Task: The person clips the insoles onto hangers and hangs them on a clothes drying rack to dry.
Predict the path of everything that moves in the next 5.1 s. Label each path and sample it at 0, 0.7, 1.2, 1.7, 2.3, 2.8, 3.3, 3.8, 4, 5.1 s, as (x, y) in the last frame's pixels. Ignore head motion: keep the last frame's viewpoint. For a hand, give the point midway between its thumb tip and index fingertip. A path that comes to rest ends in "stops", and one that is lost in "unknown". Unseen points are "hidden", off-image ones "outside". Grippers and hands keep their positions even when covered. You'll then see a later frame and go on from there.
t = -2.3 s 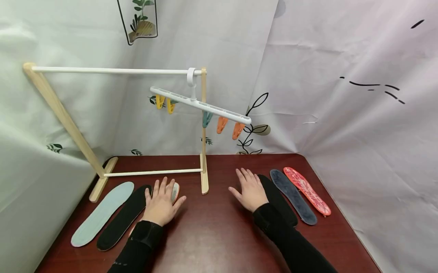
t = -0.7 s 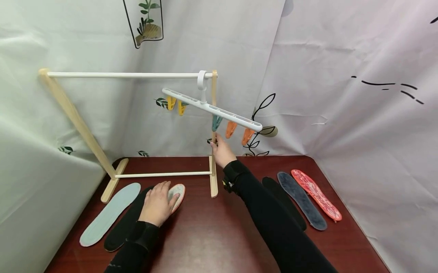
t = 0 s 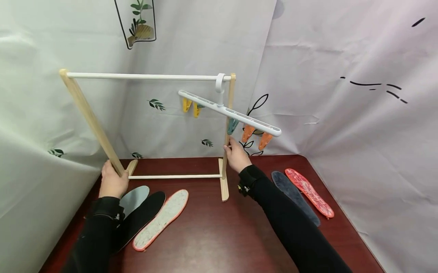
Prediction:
wooden drying rack with white rails: (149, 77) (171, 78) (180, 80) (187, 81) stops
white hanger with colored clips: (225, 111) (245, 112) (255, 113) (261, 114) stops
light blue insole: (131, 202) (131, 202) (131, 202) (131, 202) (131, 202) (131, 202) (131, 202) (131, 202) (131, 202) (156, 213)
left hand: (113, 166) (123, 159) (128, 161) (132, 163) (133, 164) (133, 164) (135, 165) (143, 194) (145, 210) (146, 222)
right hand: (227, 140) (242, 143) (249, 147) (255, 148) (257, 149) (257, 150) (257, 149) (257, 149) (258, 149) (267, 128)

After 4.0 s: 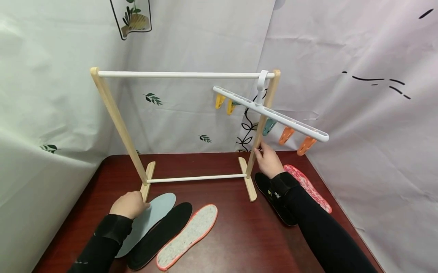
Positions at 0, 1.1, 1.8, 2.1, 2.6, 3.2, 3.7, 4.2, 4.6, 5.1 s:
light blue insole: (146, 222) (149, 218) (149, 219) (150, 219) (148, 214) (173, 185) (202, 176) (226, 172) (239, 170) (247, 168)
left hand: (142, 207) (143, 219) (142, 220) (142, 219) (141, 210) (162, 185) (192, 178) (217, 174) (230, 171) (239, 169)
right hand: (257, 145) (266, 124) (273, 117) (271, 117) (270, 116) (268, 117) stops

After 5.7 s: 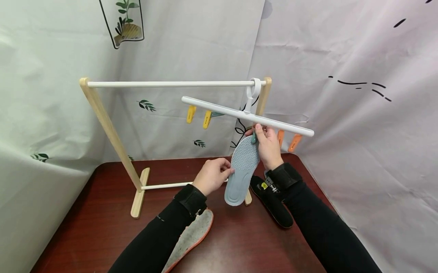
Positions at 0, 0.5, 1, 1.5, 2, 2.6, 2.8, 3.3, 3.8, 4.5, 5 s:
white hanger with colored clips: (248, 116) (249, 117) (254, 117) stops
light blue insole: (242, 171) (241, 170) (244, 168) (256, 164) (259, 157) stops
black insole: (157, 236) (157, 236) (157, 236) (157, 236) (157, 236) (173, 230) (173, 232) (173, 232) (173, 226) stops
left hand: (234, 172) (233, 171) (230, 174) (206, 188) (175, 212) (166, 223) (165, 227) (165, 230) (165, 222) stops
right hand: (257, 123) (257, 126) (262, 129) (262, 145) (257, 191) (254, 213) (255, 213) (255, 213) (256, 214) (255, 211) (262, 173)

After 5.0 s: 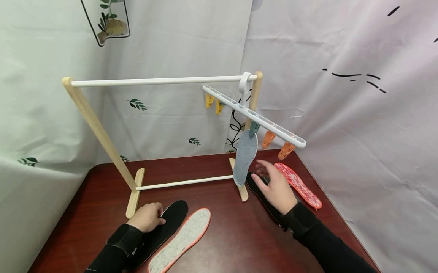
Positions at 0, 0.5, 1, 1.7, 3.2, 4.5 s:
black insole: (161, 230) (161, 230) (161, 230) (161, 226) (234, 184) (247, 180)
left hand: (161, 223) (161, 223) (161, 222) (163, 214) (231, 173) (244, 170)
right hand: (257, 170) (269, 144) (271, 132) (275, 128) (270, 132) (267, 134)

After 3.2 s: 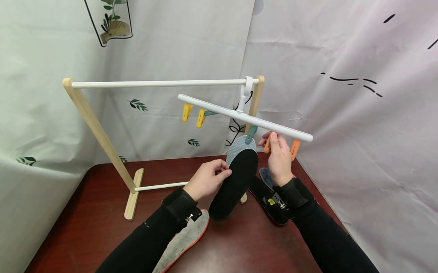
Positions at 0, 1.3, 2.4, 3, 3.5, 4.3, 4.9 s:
black insole: (234, 184) (247, 181) (248, 180) (256, 165) stops
left hand: (231, 174) (244, 171) (240, 173) (215, 183) (180, 206) (174, 222) (184, 233)
right hand: (270, 134) (267, 136) (267, 139) (269, 160) (259, 190) (251, 218) (251, 219)

